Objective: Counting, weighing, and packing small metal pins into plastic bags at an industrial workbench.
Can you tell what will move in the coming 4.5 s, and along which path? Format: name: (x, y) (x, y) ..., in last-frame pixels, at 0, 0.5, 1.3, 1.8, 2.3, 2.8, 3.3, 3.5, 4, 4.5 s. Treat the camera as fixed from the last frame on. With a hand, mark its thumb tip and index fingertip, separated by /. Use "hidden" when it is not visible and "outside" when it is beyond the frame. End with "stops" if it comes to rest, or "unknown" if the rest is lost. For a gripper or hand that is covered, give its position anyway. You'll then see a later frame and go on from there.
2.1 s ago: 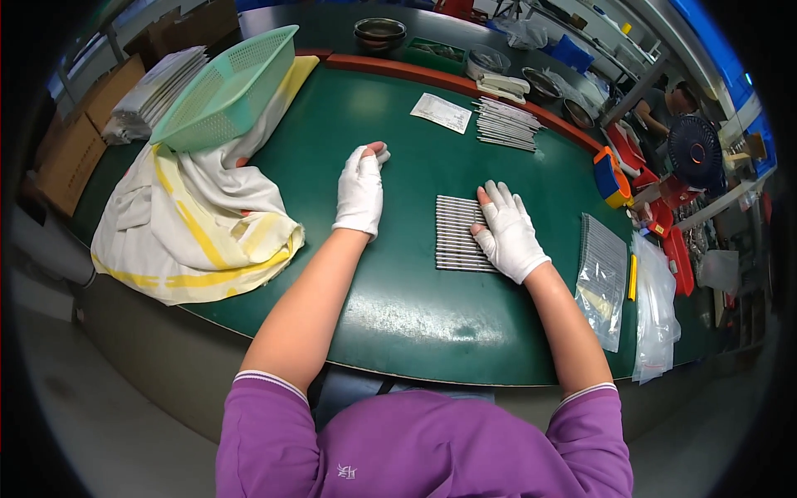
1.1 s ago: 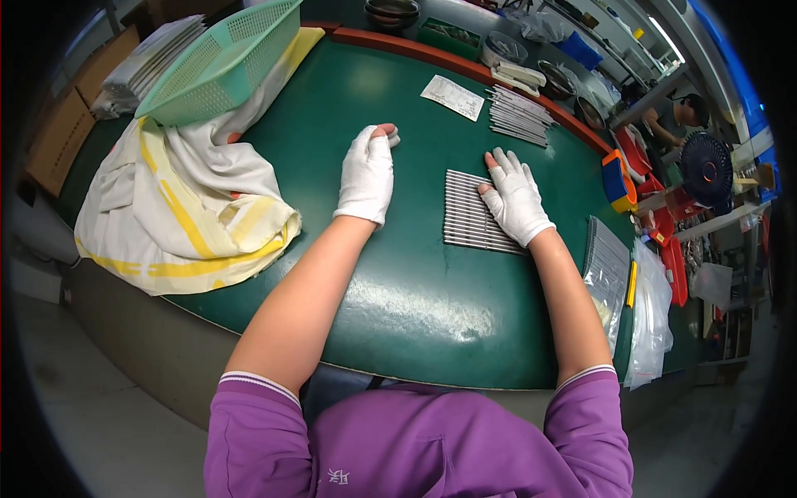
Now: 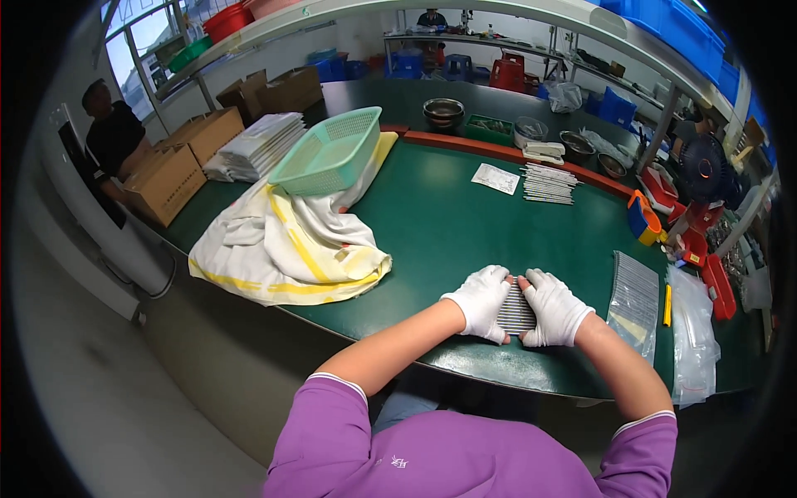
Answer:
bundle of metal pins: (516, 306) (503, 306) (517, 302) (571, 439) (543, 468) (540, 464) (571, 421) (587, 383) (600, 316) (575, 309)
left hand: (503, 331)/(509, 277) (489, 316)/(486, 305) (543, 286)/(532, 287) (568, 461)/(606, 409) (547, 489)/(546, 484) (544, 486)/(544, 481) (590, 422)/(577, 430) (576, 326)/(575, 357) (574, 349)/(578, 377) (597, 315)/(593, 304)
right hand: (526, 326)/(525, 274) (515, 320)/(513, 313) (498, 328)/(509, 294) (541, 439)/(554, 420) (530, 475)/(524, 463) (527, 475)/(527, 463) (546, 460)/(556, 427) (572, 422)/(600, 385) (585, 299)/(590, 300) (551, 336)/(557, 316)

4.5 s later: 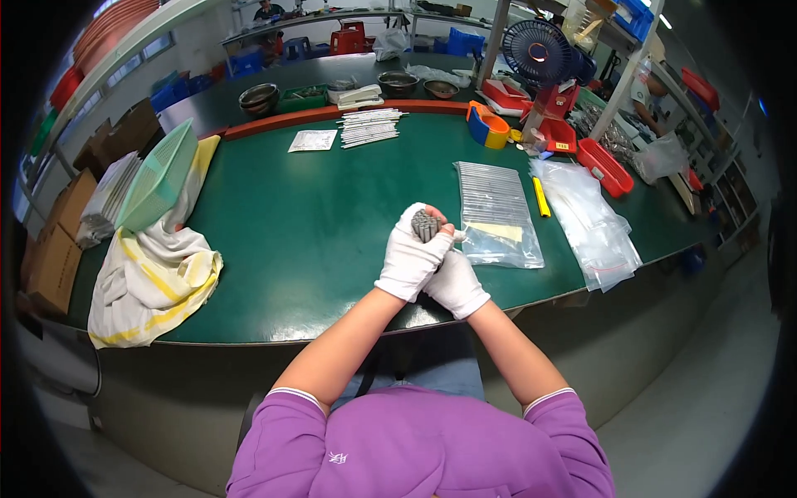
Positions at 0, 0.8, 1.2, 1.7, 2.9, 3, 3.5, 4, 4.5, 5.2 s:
bundle of metal pins: (427, 233) (470, 387) (472, 367) (464, 322) (479, 394) (481, 397) (478, 403) (477, 377) (447, 264) (561, 255)
left hand: (450, 230)/(441, 220) (485, 405)/(482, 398) (494, 369)/(482, 369) (430, 267)/(444, 277) (489, 408)/(490, 397) (490, 415)/(491, 407) (483, 422)/(486, 416) (489, 405)/(507, 363) (474, 247)/(473, 239) (554, 192)/(560, 175)
right hand: (415, 269)/(416, 247) (467, 400)/(471, 388) (460, 402)/(466, 369) (427, 335)/(446, 311) (470, 393)/(471, 376) (472, 405)/(472, 387) (467, 417)/(468, 394) (457, 388)/(457, 371) (415, 277)/(412, 260) (547, 249)/(551, 241)

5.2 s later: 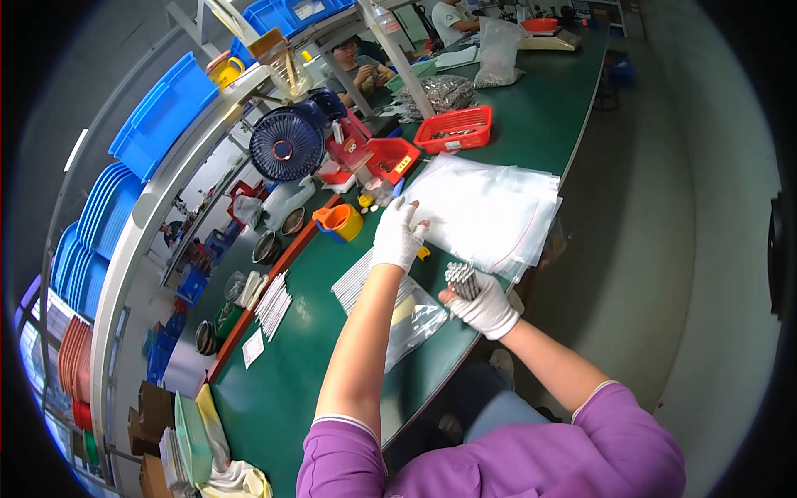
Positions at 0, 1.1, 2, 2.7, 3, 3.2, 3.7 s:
bundle of metal pins: (463, 283) (454, 293) (480, 266) (349, 404) (357, 405) (343, 434) (360, 430)
clear plastic bag: (476, 214) (477, 216) (280, 252) (296, 403) (305, 400) (305, 391) (299, 416)
left hand: (422, 225)/(413, 205) (428, 211)/(417, 212) (271, 281)/(268, 283) (341, 426)/(332, 413) (335, 442)/(323, 430) (325, 440)/(313, 426) (342, 447)/(315, 429)
right hand: (443, 296)/(444, 282) (437, 304)/(446, 295) (454, 279)/(463, 271) (333, 416)/(335, 404) (339, 412)/(340, 401) (349, 455)/(341, 437) (345, 433)/(344, 433)

